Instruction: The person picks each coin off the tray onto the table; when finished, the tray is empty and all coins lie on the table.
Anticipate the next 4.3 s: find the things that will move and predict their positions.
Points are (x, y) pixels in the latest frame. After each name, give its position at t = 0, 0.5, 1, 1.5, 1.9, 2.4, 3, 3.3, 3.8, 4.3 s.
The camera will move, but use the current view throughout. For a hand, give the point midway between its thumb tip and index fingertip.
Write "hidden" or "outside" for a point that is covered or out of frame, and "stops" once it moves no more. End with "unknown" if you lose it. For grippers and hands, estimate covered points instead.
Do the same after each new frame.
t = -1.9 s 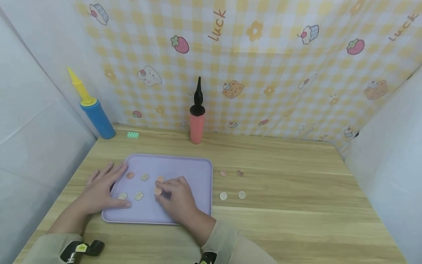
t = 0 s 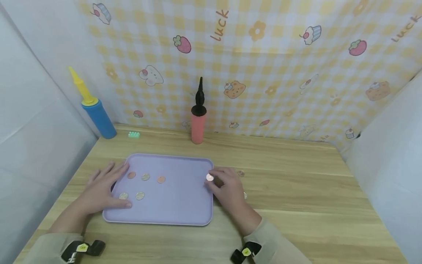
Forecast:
copper coin: (210, 177) (237, 174) (254, 173) (257, 173) (256, 174) hidden hidden hidden hidden hidden
right hand: (204, 179) (231, 176) (249, 174) (255, 175) (254, 175) (254, 175) (254, 175) (255, 174) (255, 174) (249, 170)

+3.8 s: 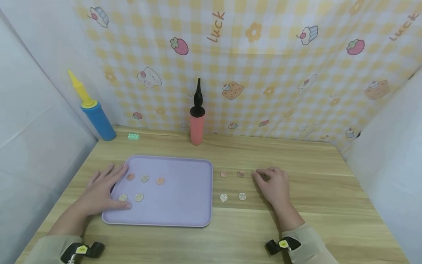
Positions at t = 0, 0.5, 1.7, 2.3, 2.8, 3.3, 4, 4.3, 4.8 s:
copper coin: (160, 181) (160, 181) (160, 181) (160, 181) (159, 182) (164, 187) (167, 189) stops
right hand: (254, 174) (248, 171) (180, 183) (158, 187) (157, 189) (161, 188) (165, 191) (164, 191) (159, 192)

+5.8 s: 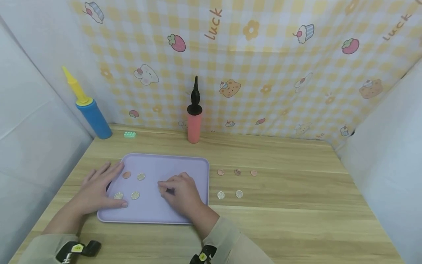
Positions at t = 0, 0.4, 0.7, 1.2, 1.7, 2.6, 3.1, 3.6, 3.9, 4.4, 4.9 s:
copper coin: (162, 189) (163, 191) (162, 192) (167, 197) (194, 194) (251, 190) (256, 194) stops
right hand: (155, 189) (156, 191) (156, 195) (161, 197) (189, 197) (246, 194) (252, 199) (251, 199) (251, 198) (253, 196) (238, 181)

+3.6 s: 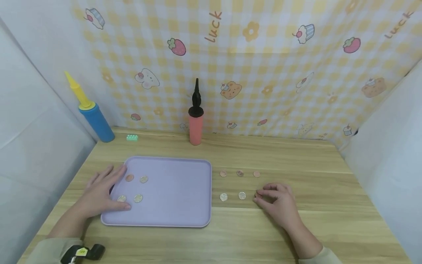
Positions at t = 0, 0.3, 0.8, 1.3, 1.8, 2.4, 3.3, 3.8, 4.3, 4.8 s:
right hand: (254, 200) (254, 199) (256, 197) (241, 182) (203, 183) (153, 202) (131, 203) (134, 207) (135, 207) (131, 208)

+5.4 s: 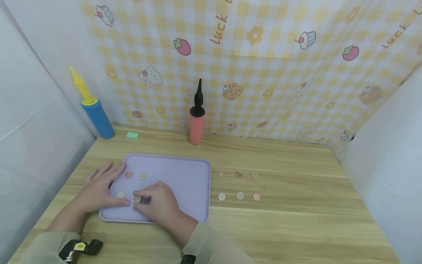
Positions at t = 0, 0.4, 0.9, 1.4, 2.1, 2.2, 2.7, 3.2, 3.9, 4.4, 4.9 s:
silver coin: (137, 199) (137, 202) (147, 206) (167, 202) (188, 203) (193, 201) (215, 193) (242, 183) (272, 175) (271, 176) hidden
right hand: (129, 201) (129, 203) (139, 210) (160, 206) (181, 206) (186, 204) (209, 196) (237, 186) (268, 176) stops

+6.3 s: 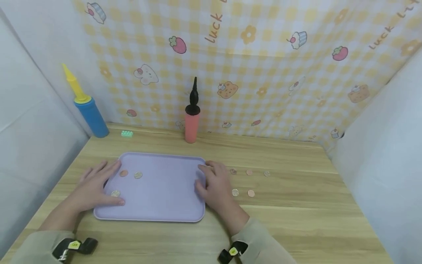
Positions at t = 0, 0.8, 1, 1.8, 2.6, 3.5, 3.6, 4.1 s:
silver coin: (138, 175) (138, 175) (138, 175) (138, 176) (141, 185) (138, 188) (138, 188) (139, 192)
right hand: (195, 174) (159, 179) (151, 180) (133, 182) (135, 187) (130, 189) (130, 189) (130, 195)

